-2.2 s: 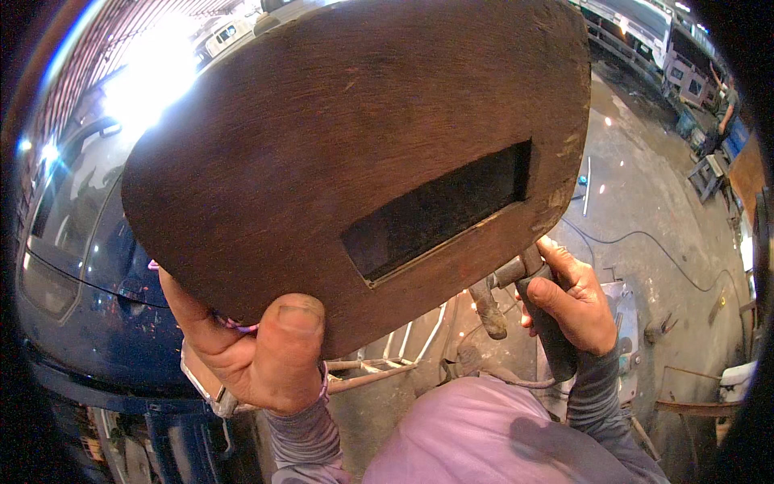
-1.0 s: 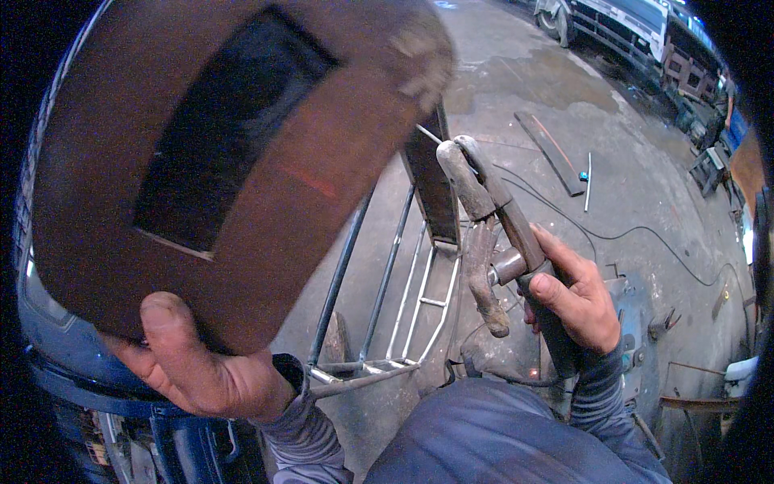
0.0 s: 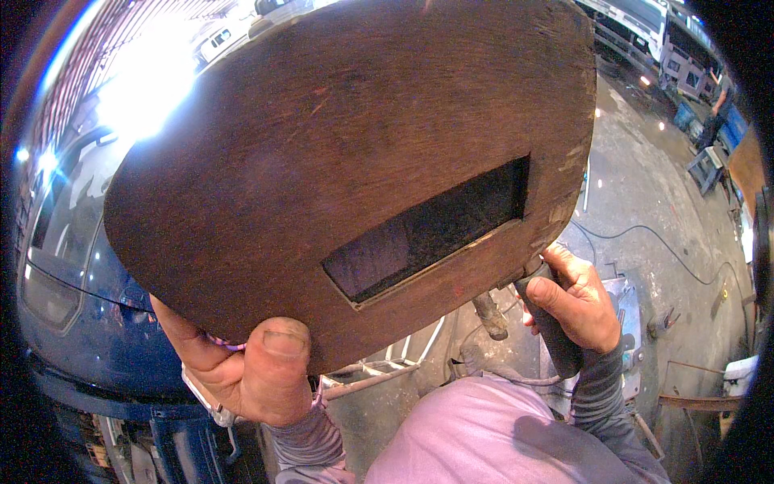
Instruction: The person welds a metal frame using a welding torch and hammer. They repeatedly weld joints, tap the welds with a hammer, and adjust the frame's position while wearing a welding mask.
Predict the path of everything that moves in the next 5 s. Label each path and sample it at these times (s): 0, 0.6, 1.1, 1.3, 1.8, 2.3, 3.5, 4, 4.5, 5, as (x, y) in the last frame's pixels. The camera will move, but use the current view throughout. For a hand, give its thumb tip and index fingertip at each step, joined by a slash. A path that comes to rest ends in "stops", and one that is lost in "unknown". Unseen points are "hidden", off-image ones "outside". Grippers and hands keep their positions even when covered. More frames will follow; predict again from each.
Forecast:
brown handheld welding shield: (363, 181) (161, 171) (180, 148) (204, 110) (256, 79) (419, 115) (418, 132) (273, 465) outside outside
welding electrode holder: (530, 284) (543, 220) (531, 213) (514, 204) (506, 195) (538, 268) (548, 255) (302, 167) hidden outside
ball-peen hammer with pipe handle: hidden (345, 83) (345, 83) (345, 83) (345, 83) (345, 83) (345, 83) (345, 83) (345, 83) (283, 160)
left hand: (259, 322)/(156, 249) (115, 351)/(97, 311) (160, 301)/(108, 297) (178, 262)/(112, 261) (183, 227)/(99, 235) (297, 247)/(163, 184) (288, 285)/(181, 205) (164, 385)/(194, 358) (203, 470)/(211, 440) (232, 483)/(222, 448)
right hand: (531, 282)/(521, 245) (567, 260)/(555, 210) (548, 248)/(537, 208) (527, 235)/(518, 203) (518, 226)/(512, 193) (517, 227)/(517, 225) (529, 207)/(516, 187) (382, 248)/(322, 109) unknown

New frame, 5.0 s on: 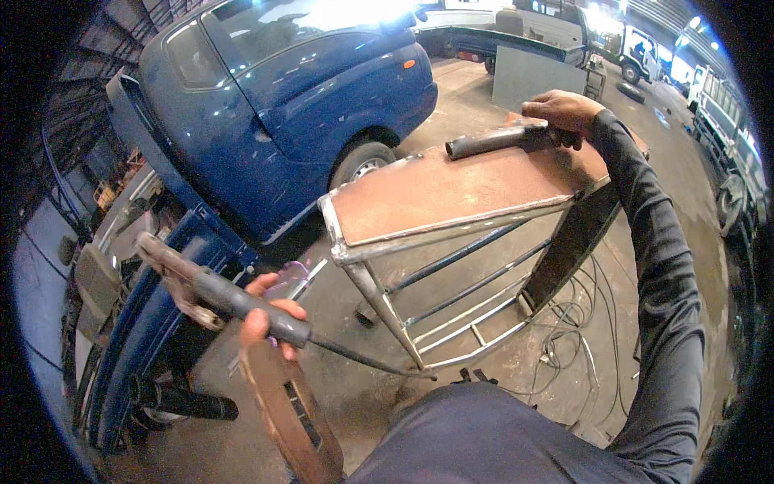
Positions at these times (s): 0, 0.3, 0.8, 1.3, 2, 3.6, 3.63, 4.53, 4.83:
brown handheld welding shield: (290, 411) (329, 394) (327, 379) (333, 374) (332, 374) (328, 362) (327, 361) (324, 357) (329, 361)
welding electrode holder: (212, 290) (298, 281) (320, 276) (327, 273) (326, 276) (314, 283) (313, 282) (302, 284) (308, 287)
ball-peen hammer with pipe handle: (508, 138) (536, 148) (645, 180) (670, 230) (679, 204) (684, 179) (681, 187) (667, 194) (668, 199)
left hand: (254, 308)/(268, 277) (341, 320)/(346, 282) (355, 325)/(376, 291) (361, 317)/(377, 289) (359, 317)/(371, 289) (343, 307)/(358, 301) (345, 306)/(356, 295) (338, 317)/(345, 290) (339, 306)/(348, 291)
right hand: (520, 102)/(527, 109) (531, 114)/(555, 131) (621, 153)/(620, 129) (651, 174)/(653, 172) (665, 153)/(666, 147) (675, 141)/(675, 135) (673, 144)/(673, 138) (664, 147)/(663, 147) (666, 157)/(663, 156)

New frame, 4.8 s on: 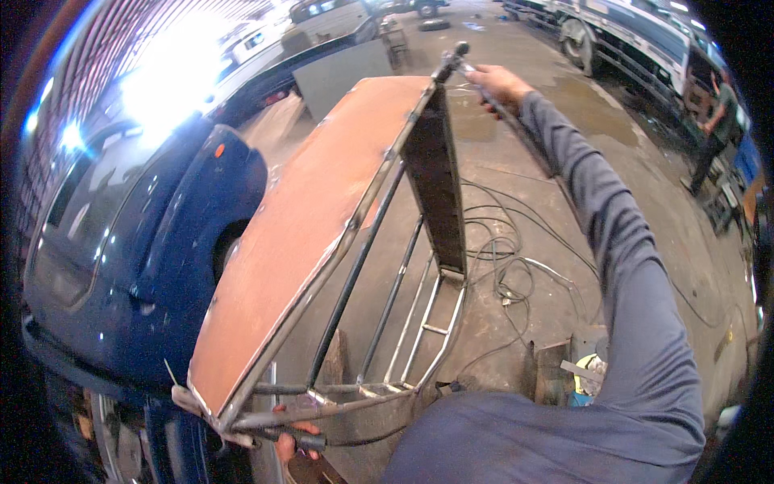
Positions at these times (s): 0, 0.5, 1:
brown handheld welding shield: (312, 469) (332, 483) (314, 481)
ball-peen hammer with pipe handle: (501, 106) (461, 125) (452, 176)
right hand: (468, 71)/(468, 71) (431, 116)/(419, 103) (410, 175)/(404, 135)

